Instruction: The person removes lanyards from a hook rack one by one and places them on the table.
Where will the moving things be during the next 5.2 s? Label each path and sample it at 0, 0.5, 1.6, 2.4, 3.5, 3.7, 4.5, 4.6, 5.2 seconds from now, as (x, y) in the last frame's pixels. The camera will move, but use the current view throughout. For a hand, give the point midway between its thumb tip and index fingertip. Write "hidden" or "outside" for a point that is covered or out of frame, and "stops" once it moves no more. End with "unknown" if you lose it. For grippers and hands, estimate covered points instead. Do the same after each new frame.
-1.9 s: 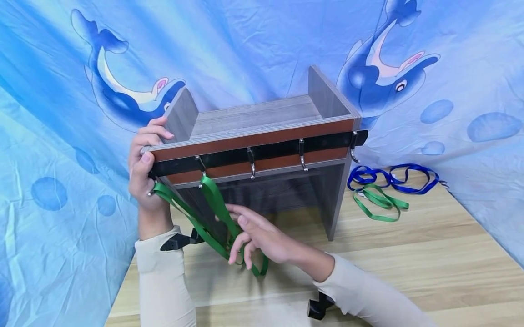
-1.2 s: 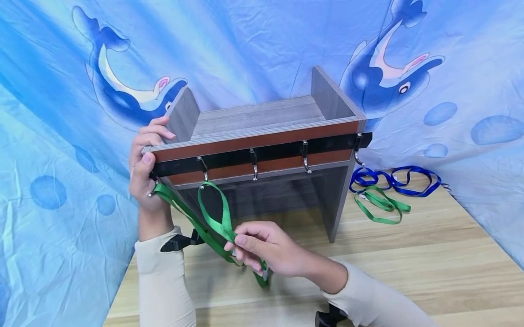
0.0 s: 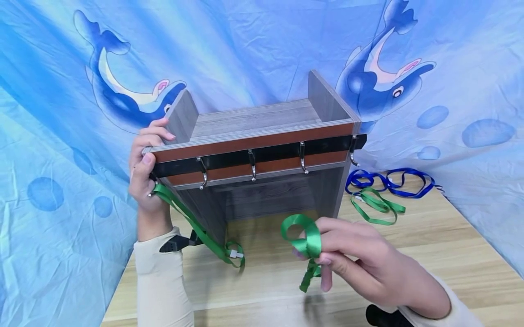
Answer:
green lanyard: (311, 247) (358, 224) (440, 170) (448, 188) (431, 214) (429, 217) (426, 219) (426, 219) (441, 218)
right hand: (309, 261) (352, 227) (467, 145) (466, 158) (434, 204) (434, 212) unknown

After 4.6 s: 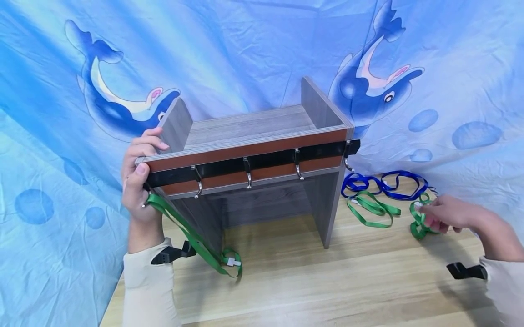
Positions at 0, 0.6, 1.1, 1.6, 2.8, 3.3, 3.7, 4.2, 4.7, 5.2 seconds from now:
green lanyard: (421, 221) (440, 224) stops
right hand: (423, 220) (380, 261) (300, 278) (233, 263) (176, 259) (174, 256) (176, 247) (188, 240) (196, 244) (198, 251)

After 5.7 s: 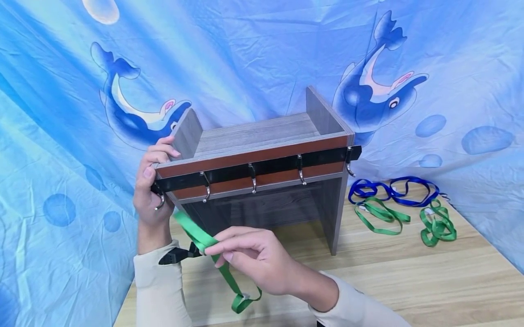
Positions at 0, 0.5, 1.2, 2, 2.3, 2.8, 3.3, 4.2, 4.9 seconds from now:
green lanyard: (211, 247) (234, 248) (284, 235) (365, 206) (384, 194) (406, 200) (412, 204) (411, 216) (406, 232)
right hand: (211, 256) (230, 255) (292, 234) (386, 196) (412, 182) (434, 174) (430, 171) (417, 191) (399, 217)

